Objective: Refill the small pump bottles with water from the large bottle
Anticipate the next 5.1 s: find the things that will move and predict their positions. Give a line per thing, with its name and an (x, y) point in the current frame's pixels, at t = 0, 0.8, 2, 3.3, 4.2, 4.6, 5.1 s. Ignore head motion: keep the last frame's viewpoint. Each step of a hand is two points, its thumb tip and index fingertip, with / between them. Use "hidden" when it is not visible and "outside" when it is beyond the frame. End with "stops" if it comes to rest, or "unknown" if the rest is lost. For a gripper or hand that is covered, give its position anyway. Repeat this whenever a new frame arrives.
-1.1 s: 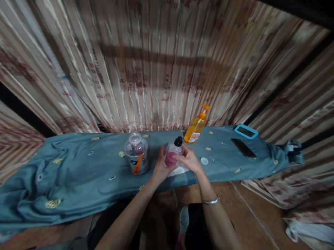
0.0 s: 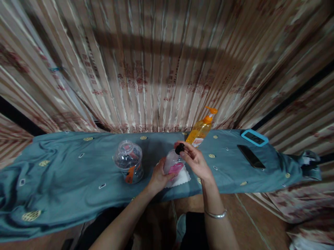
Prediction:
small clear bottle with pink label: (174, 163) (173, 164) (174, 165) (175, 164) (176, 176) stops
small black bottle cap: (180, 148) (181, 150) (183, 150) (198, 145) (193, 163) (193, 167) (193, 167)
left hand: (176, 174)/(171, 160) (177, 174)/(172, 161) (178, 175)/(174, 162) (178, 175)/(173, 162) (175, 180)/(164, 154) (146, 177)/(107, 158) (140, 169)/(125, 158)
right hand: (179, 153)/(176, 144) (179, 154)/(176, 147) (181, 155)/(178, 146) (196, 147)/(195, 143) (194, 158)/(197, 153) (206, 159)/(210, 152) (157, 208)/(156, 196)

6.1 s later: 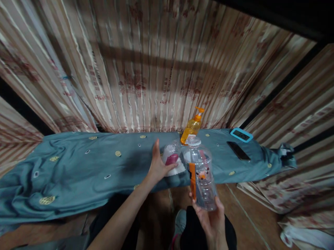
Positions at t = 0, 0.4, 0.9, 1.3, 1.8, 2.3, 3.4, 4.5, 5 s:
large clear water bottle with silver and orange label: (200, 174) (201, 175) (202, 177) (203, 179) (207, 181) (212, 184) (217, 186) (223, 189) (223, 190)
left hand: (175, 164)/(158, 139) (175, 161)/(169, 148) (175, 161)/(170, 149) (175, 162)/(169, 149) (176, 161)/(170, 149) (176, 161)/(171, 148) (176, 162)/(171, 148) (176, 163)/(172, 150) (176, 164)/(171, 150)
right hand: (214, 195)/(204, 187) (214, 192)/(206, 186) (214, 192)/(208, 186) (216, 196)/(210, 192) (221, 200)/(215, 192) (222, 213)/(226, 195) (225, 215)/(233, 199) (232, 226)/(243, 206) (230, 225)/(243, 206)

